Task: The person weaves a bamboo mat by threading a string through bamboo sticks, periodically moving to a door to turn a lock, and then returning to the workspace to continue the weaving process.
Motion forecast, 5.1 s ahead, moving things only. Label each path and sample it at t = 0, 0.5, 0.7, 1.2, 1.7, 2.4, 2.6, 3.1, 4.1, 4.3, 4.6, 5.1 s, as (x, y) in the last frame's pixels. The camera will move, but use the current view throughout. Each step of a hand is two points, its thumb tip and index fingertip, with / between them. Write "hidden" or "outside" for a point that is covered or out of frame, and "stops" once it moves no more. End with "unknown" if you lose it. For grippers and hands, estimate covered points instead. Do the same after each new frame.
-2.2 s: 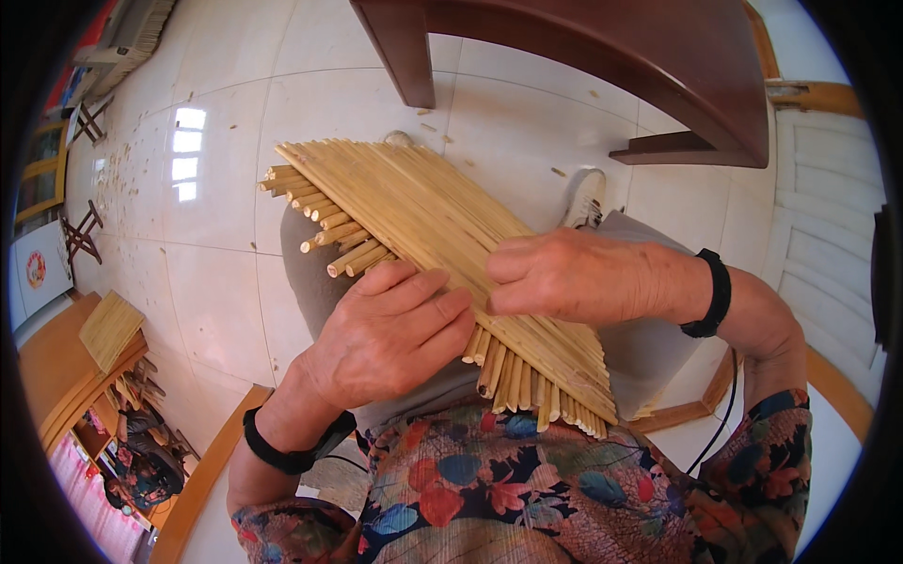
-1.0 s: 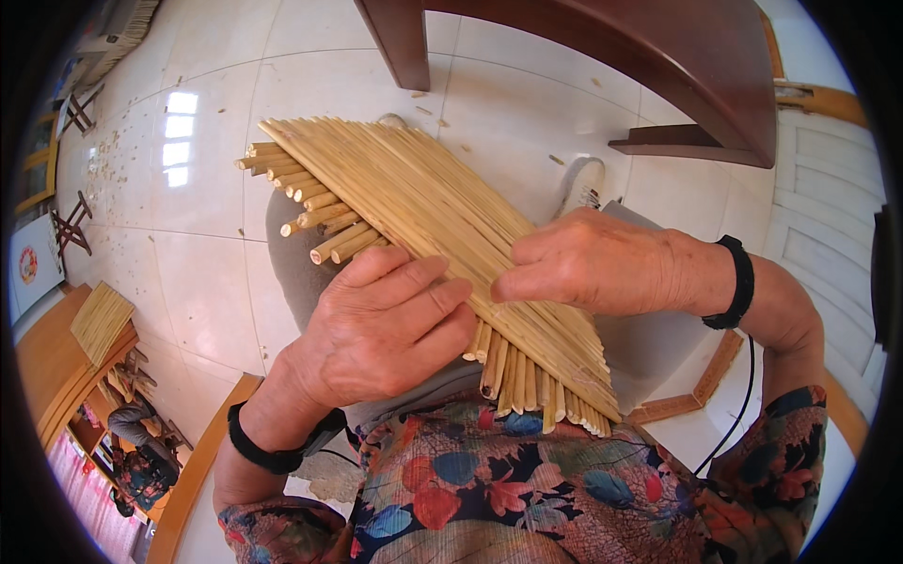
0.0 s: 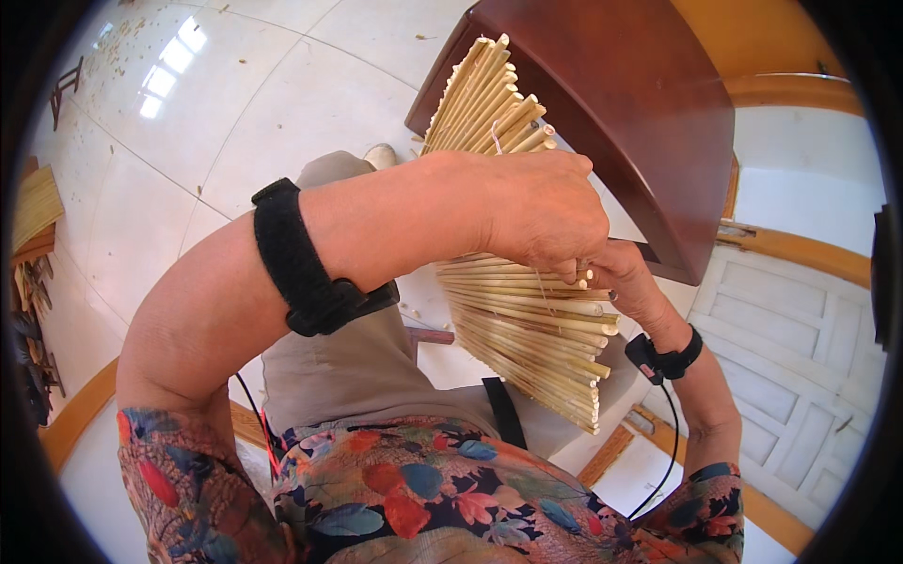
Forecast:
bamboo stick mat: (501, 282) (499, 275) (500, 280) (514, 252) (501, 297) (509, 298) (508, 297) (507, 302) (504, 301) (503, 301) (503, 300) (500, 259)
left hand: (563, 272)/(551, 253) (567, 268)/(563, 241) (539, 231)/(555, 208) (477, 263)/(495, 233) (553, 286)/(546, 276) (544, 285)/(551, 274) (547, 284)/(549, 272) (557, 287)/(548, 274) (561, 281)/(547, 273) (563, 281)/(548, 272) (561, 279)/(547, 274) (558, 233)/(594, 217)
right hand: (568, 274)/(557, 259) (574, 272)/(569, 256) (575, 271)/(574, 258) (576, 274)/(575, 259) (566, 284)/(565, 272) (572, 289)/(559, 275) (571, 288)/(560, 274) (567, 286)/(564, 274) (575, 284)/(572, 277) (576, 286)/(570, 277) (572, 288)/(563, 276) (575, 266)/(572, 251)

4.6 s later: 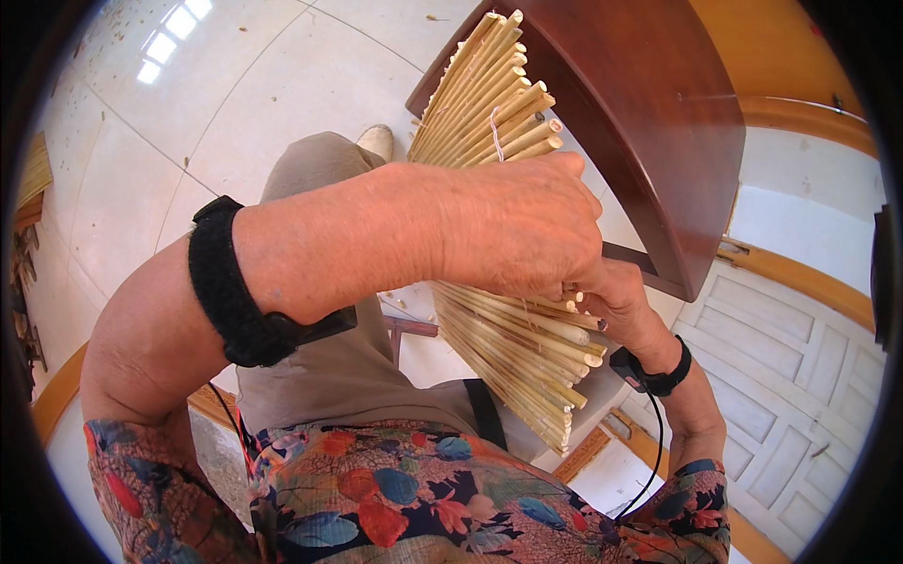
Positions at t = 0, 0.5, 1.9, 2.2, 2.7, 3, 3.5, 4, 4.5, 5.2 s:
bamboo stick mat: (494, 303) (493, 259) (485, 223) (482, 252) (492, 241) (484, 236) (478, 232) (471, 227) (485, 222) (483, 221)
left hand: (558, 290)/(544, 282) (560, 241)/(601, 228) (551, 272)/(591, 259) (488, 298)/(500, 298) (432, 329)/(471, 311) (421, 329)/(459, 307) (429, 324)/(464, 315) (432, 324)/(468, 312) (452, 322)/(480, 308) (452, 322)/(482, 305)
right hand: (565, 295)/(558, 282) (571, 273)/(569, 257) (551, 277)/(547, 258) (536, 299)/(529, 288) (533, 327)/(525, 324) (536, 326)/(543, 313) (536, 327)/(539, 317) (525, 331)/(528, 321) (548, 319)/(542, 312) (520, 323)/(520, 308)

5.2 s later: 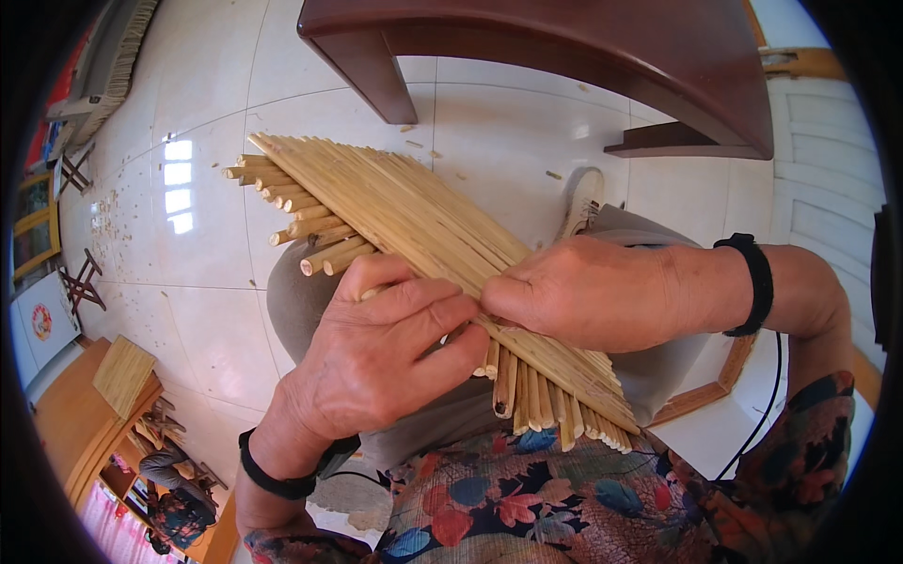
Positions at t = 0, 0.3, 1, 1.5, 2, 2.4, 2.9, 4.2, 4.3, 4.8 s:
bamboo stick mat: (435, 251) (433, 248) (489, 272) (507, 219) (483, 223) (482, 230) (488, 215) (414, 315) (403, 314) (424, 321)
left hand: (446, 359)/(461, 337) (449, 354)/(461, 336) (521, 245)/(522, 220) (487, 185)/(500, 157) (406, 272)/(416, 253) (401, 291)/(411, 274) (462, 275)/(469, 267) (385, 298)/(406, 256) (389, 307)/(409, 280) (385, 373)/(405, 355)
right hand: (530, 319)/(523, 305) (511, 319)/(512, 293) (614, 334)/(596, 226) (645, 274)/(638, 241) (666, 248)/(650, 215) (694, 271)/(681, 235) (684, 327)/(671, 269) (528, 362)/(534, 339) (515, 366)/(517, 347) (512, 400)/(502, 368)

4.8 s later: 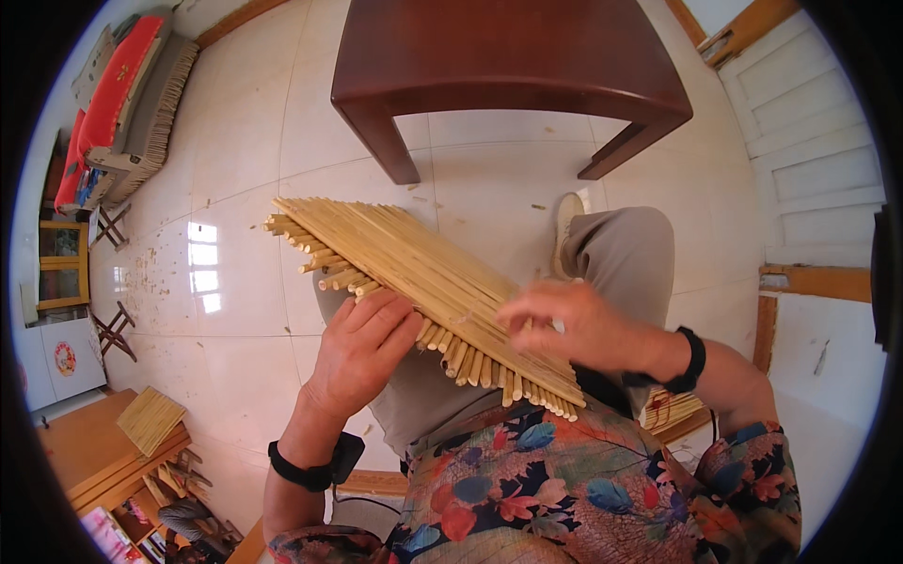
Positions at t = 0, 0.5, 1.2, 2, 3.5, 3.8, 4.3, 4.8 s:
bamboo stick mat: (430, 286) (423, 267) (426, 266) (440, 269) (435, 273) (434, 264) (429, 277) (426, 271)
thin white string: (463, 319) (459, 313) (492, 336) (504, 236) (506, 260) (531, 253) (533, 249) (457, 319)
left hand: (401, 340)/(416, 315) (413, 339)/(430, 306) (432, 329)/(440, 311) (461, 273)/(452, 262) (446, 300)/(449, 288) (427, 308)/(434, 298) (405, 339)/(426, 317) (405, 344)/(421, 321)
right hand: (515, 349)/(502, 323) (471, 318)/(473, 318) (515, 341)/(519, 346) (522, 213)/(515, 217) (539, 241)/(536, 241) (601, 217)/(598, 214) (599, 179)/(598, 184) (484, 313)/(481, 317)

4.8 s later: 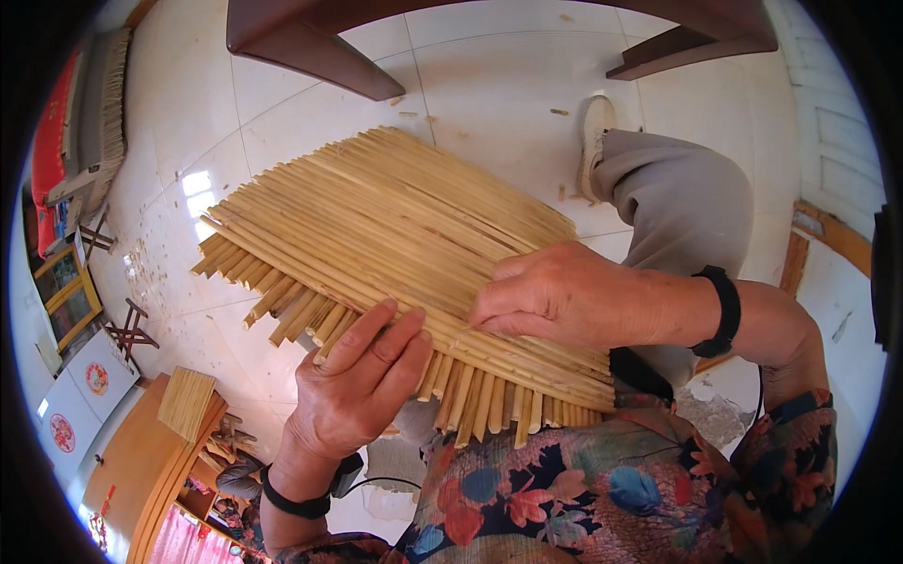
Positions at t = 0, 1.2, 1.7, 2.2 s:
left hand: (404, 364)/(418, 339) (406, 370)/(418, 347) (406, 370)/(417, 352) (408, 374)/(416, 358)
right hand: (497, 327)/(494, 323) (494, 333)/(488, 331) (496, 336)/(490, 335) (498, 337)/(487, 340)

